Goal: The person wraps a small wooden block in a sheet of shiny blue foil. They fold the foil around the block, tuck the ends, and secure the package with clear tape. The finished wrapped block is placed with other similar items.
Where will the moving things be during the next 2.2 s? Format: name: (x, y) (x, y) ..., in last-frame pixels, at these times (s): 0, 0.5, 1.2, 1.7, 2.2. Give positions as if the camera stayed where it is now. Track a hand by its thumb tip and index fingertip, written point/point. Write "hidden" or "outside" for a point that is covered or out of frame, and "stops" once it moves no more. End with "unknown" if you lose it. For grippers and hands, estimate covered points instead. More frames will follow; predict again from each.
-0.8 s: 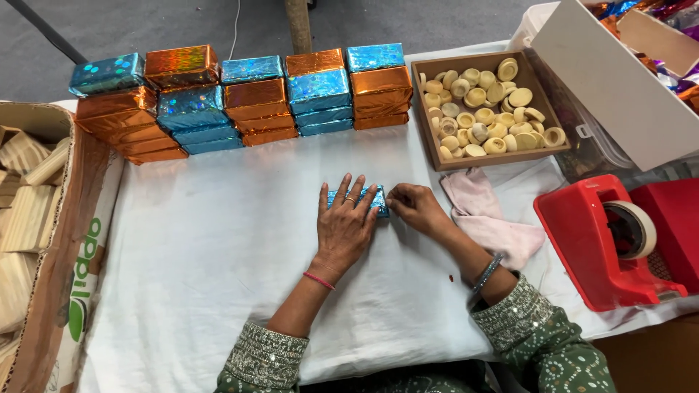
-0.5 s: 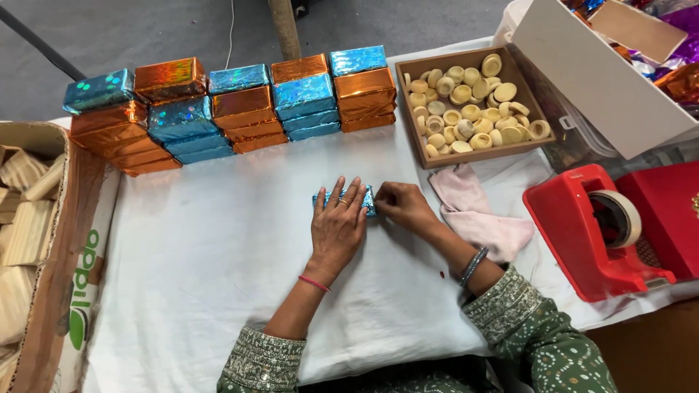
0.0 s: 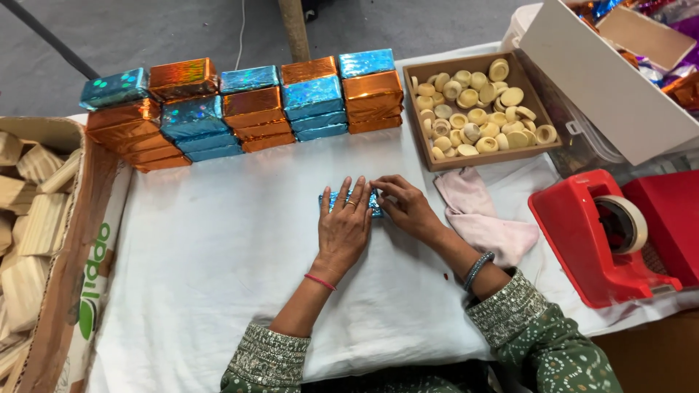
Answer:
left hand: (370, 209)/(368, 182) (339, 201)/(336, 178) (335, 195)/(318, 182) (309, 189)/(314, 187) (326, 195)/(323, 176)
right hand: (380, 199)/(373, 183) (375, 201)/(367, 180) (383, 198)/(388, 184) (389, 205)/(384, 180) (380, 213)/(379, 172)

